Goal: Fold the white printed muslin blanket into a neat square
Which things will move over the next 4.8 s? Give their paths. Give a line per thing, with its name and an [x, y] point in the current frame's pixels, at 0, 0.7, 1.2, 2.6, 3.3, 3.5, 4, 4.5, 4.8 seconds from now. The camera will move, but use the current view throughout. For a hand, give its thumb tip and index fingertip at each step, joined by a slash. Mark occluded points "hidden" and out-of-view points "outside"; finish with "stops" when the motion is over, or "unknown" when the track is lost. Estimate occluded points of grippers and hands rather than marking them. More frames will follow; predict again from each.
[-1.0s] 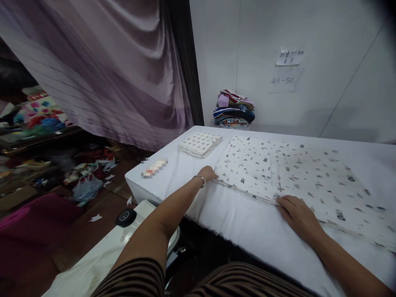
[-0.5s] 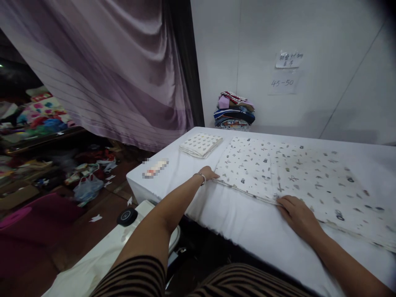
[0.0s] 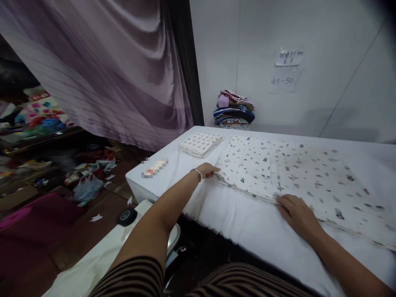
white printed muslin blanket: [279, 170] [279, 170] [279, 170] [267, 165] [260, 163] stops
left hand: [220, 172]/[214, 175] [220, 178]/[214, 178] [219, 174]/[213, 175] [213, 167]/[210, 172] [213, 174]/[210, 170] stops
right hand: [279, 205]/[276, 203] [279, 205]/[276, 202] [279, 205]/[275, 202] [215, 178]/[215, 179] [214, 175]/[214, 176] stops

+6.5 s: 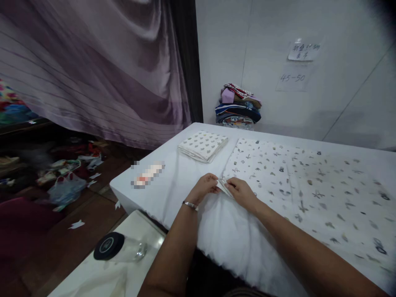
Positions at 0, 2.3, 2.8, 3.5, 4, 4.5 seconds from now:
white printed muslin blanket: [290, 181] [289, 177] [286, 173] [306, 178] [296, 190] [297, 190]
right hand: [226, 184]/[226, 189] outside outside outside outside outside

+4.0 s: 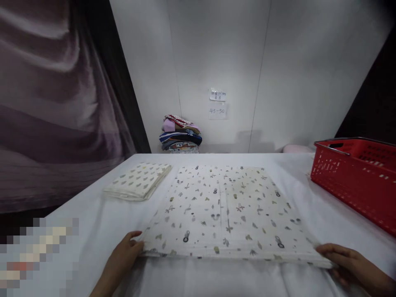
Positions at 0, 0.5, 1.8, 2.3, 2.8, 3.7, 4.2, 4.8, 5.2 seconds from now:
white printed muslin blanket: [223, 204] [222, 205] [247, 213] [253, 204] [256, 201] [262, 207] [263, 207] [260, 205] [261, 205]
left hand: [141, 241]/[141, 236] [141, 243]/[140, 238] [223, 182]/[222, 172] [303, 242]/[303, 221] [277, 226]/[275, 214] [256, 266]/[254, 236] [243, 255]/[248, 241] [237, 248]/[241, 240] [236, 252]/[239, 235]
right hand: [321, 253]/[315, 255] [309, 249]/[305, 245] [243, 189]/[234, 189] [285, 211]/[282, 227] unknown

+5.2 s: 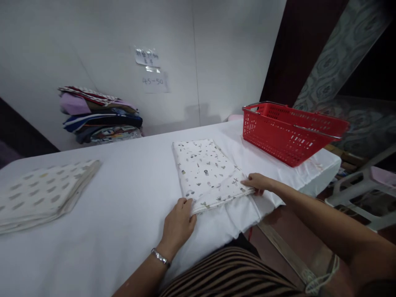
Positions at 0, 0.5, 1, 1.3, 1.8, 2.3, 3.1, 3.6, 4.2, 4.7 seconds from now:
white printed muslin blanket: [207, 170] [190, 175] [178, 183] [181, 185] [181, 182] [181, 180] [180, 179] [180, 190] [182, 189] [178, 170]
left hand: [191, 214]/[192, 201] [132, 200]/[138, 192] [168, 240]/[171, 221] [178, 247]/[181, 225] [198, 214]/[195, 208] [194, 208]/[197, 207] [179, 224]/[190, 212] [122, 202]/[115, 204] [130, 183]/[122, 186] [135, 162]/[122, 161]
right hand: [240, 183]/[248, 185] [207, 206]/[212, 211] [212, 198]/[213, 199] [219, 150]/[219, 152] [214, 151]/[215, 151] [218, 150]/[217, 148] unknown

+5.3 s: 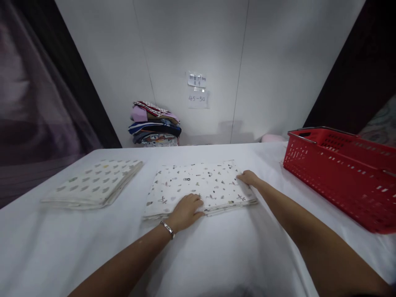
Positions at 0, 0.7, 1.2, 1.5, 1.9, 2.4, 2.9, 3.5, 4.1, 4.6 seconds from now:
white printed muslin blanket: [200, 186] [201, 187] [203, 188] [202, 189] [203, 189] [203, 190] [201, 189] [202, 189] [201, 188] [211, 192]
left hand: [205, 213]/[203, 209] [207, 213]/[205, 214] [197, 215]/[198, 214] [195, 217]/[196, 214] [197, 215]/[195, 216] [202, 215]/[202, 213] [202, 219]/[202, 217] [201, 218]/[203, 216] [199, 219]/[203, 215] [201, 224]/[203, 223]
right hand: [237, 177]/[242, 179] [243, 176]/[246, 178] [251, 189]/[252, 184] [242, 208]/[237, 202] [244, 204]/[237, 200] [234, 206]/[228, 203] [248, 205]/[242, 201] [253, 193]/[261, 200] [251, 197]/[261, 203] [262, 197]/[265, 200]

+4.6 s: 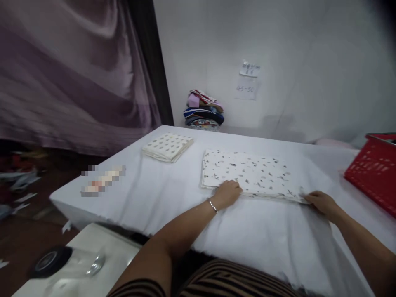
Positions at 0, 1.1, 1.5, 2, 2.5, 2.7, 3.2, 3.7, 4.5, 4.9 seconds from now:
left hand: [237, 193]/[239, 194] [200, 189]/[201, 186] [200, 188]/[199, 189] [203, 187]/[201, 188] [201, 189]/[201, 188] [202, 190]/[201, 188] [205, 190]/[202, 187] [199, 185]/[201, 186] [202, 187]/[199, 190] [199, 188]/[198, 191]
right hand: [302, 194]/[306, 197] [213, 187]/[211, 186] [212, 187]/[210, 187] [207, 184]/[205, 185] [205, 187]/[205, 187] [206, 183]/[206, 186] [207, 182]/[206, 183] [206, 184]/[206, 186] [205, 183]/[206, 185] [204, 186]/[204, 187]

